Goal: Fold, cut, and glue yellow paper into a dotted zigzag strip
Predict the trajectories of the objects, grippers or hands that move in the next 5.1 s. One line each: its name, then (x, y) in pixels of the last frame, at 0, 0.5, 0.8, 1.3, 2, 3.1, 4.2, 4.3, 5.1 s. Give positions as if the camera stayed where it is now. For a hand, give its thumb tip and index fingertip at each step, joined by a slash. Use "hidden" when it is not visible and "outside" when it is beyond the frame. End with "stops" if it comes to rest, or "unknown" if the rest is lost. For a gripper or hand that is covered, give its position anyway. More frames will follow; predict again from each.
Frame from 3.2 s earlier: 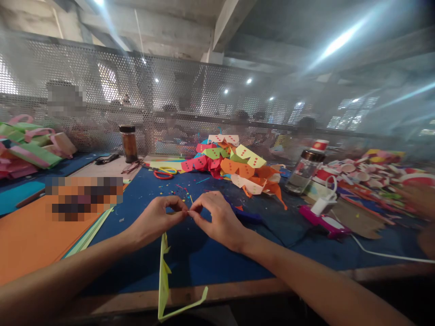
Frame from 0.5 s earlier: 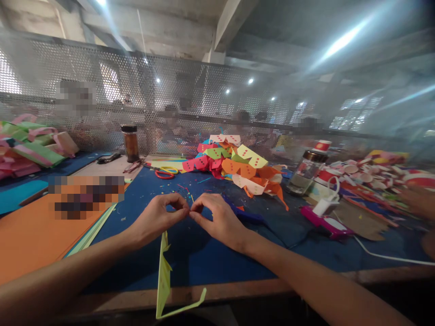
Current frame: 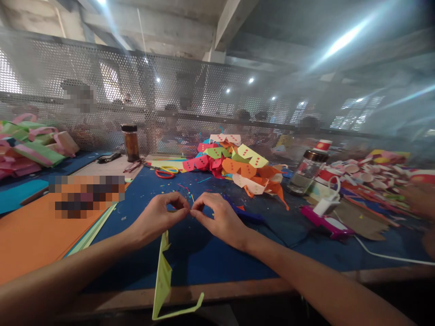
yellow paper strip with red dots: (163, 274) (162, 273) (162, 273) (161, 273) (164, 270) (177, 243) (218, 161) (227, 149) (238, 134)
left hand: (189, 209)/(189, 212) (189, 210)/(188, 213) (189, 209)/(187, 213) (189, 208)/(189, 212) (188, 206)/(188, 209) (176, 195)/(177, 193) (170, 179)/(174, 189) (173, 182)/(176, 191) (176, 183)/(178, 193)
right hand: (191, 213)/(195, 214) (194, 212)/(197, 215) (192, 212)/(194, 214) (191, 209)/(196, 212) (192, 206)/(196, 210) (193, 210)/(196, 217) (235, 162)/(236, 166) (245, 147)/(245, 151) (246, 133)/(247, 130)

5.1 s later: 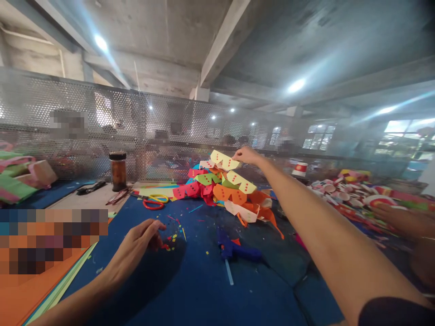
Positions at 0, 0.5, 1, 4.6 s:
left hand: (164, 220)/(166, 230) (165, 220)/(168, 232) (165, 221)/(168, 233) outside
right hand: (232, 160)/(233, 157) (230, 160)/(231, 158) (228, 147)/(230, 147) (185, 277)/(183, 282)

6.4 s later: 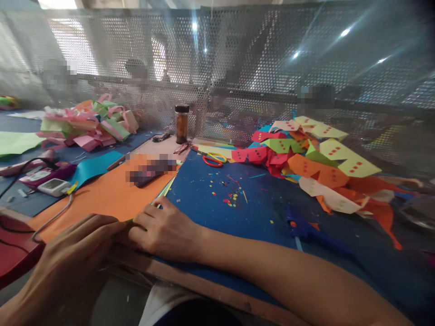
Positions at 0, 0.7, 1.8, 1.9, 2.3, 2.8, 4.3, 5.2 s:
stack of colored paper with orange top sheet: (112, 197) (109, 196) (109, 194) (109, 194) (109, 193) (109, 193) (109, 191) (114, 184)
left hand: (111, 234)/(124, 229) (124, 239)/(128, 218) (117, 230)/(122, 209) (117, 226)/(121, 207) (117, 215)/(119, 205) (113, 223)/(117, 206) (112, 225)/(131, 211) (113, 216)/(121, 207)
right hand: (130, 240)/(137, 234) (134, 220)/(142, 210) (136, 218)/(142, 208) (135, 215)/(142, 206) (132, 232)/(141, 215) (136, 215)/(143, 206) (142, 208)/(141, 209) (131, 219)/(138, 210)

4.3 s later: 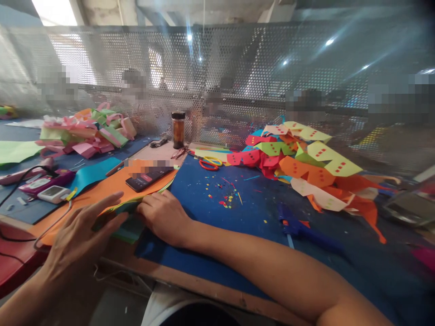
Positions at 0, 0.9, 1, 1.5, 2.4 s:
light blue paper sheet: (129, 231) (129, 231) (128, 221) (122, 218) hidden
left hand: (112, 228)/(130, 214) (112, 220)/(120, 211) (114, 218)/(117, 210) (119, 226)/(124, 212) (115, 228)/(128, 215)
right hand: (140, 211)/(140, 213) (130, 222)/(136, 213) (132, 231)/(139, 216) (130, 214)/(141, 210) (135, 215)/(136, 215)

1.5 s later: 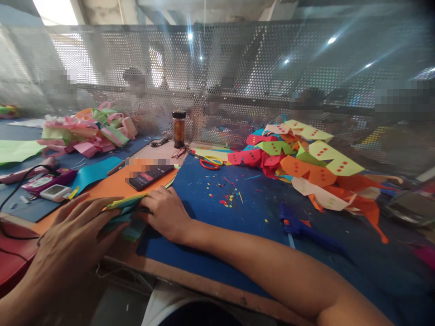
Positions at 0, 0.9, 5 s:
stack of colored paper with orange top sheet: (110, 190) (112, 192) (131, 205)
light blue paper sheet: (124, 216) hidden (217, 250)
right hand: (132, 212)/(143, 209) (137, 214)/(138, 214) (256, 315)/(242, 307)

